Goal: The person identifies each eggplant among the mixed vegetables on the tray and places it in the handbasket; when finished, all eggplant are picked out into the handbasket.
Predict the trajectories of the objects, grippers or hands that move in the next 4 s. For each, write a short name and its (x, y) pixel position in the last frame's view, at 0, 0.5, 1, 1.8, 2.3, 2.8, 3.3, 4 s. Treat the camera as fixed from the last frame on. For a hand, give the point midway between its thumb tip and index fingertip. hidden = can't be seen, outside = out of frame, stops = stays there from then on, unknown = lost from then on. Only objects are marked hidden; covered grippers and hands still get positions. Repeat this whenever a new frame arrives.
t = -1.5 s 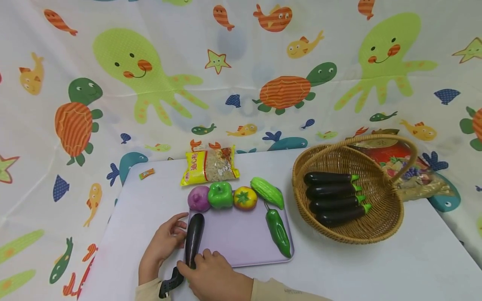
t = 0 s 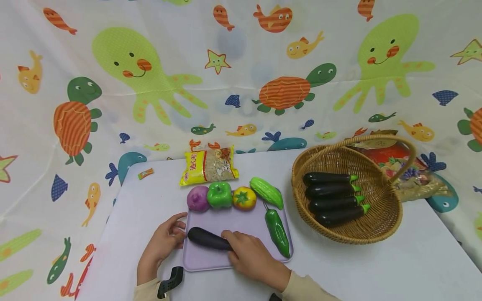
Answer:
dark purple eggplant: (210, 240) (215, 241) (223, 241) (334, 201) (333, 167) (328, 163) (328, 166) hidden
right hand: (221, 247) (225, 244) (238, 237) (358, 193) (350, 160) (340, 156) (341, 160) unknown

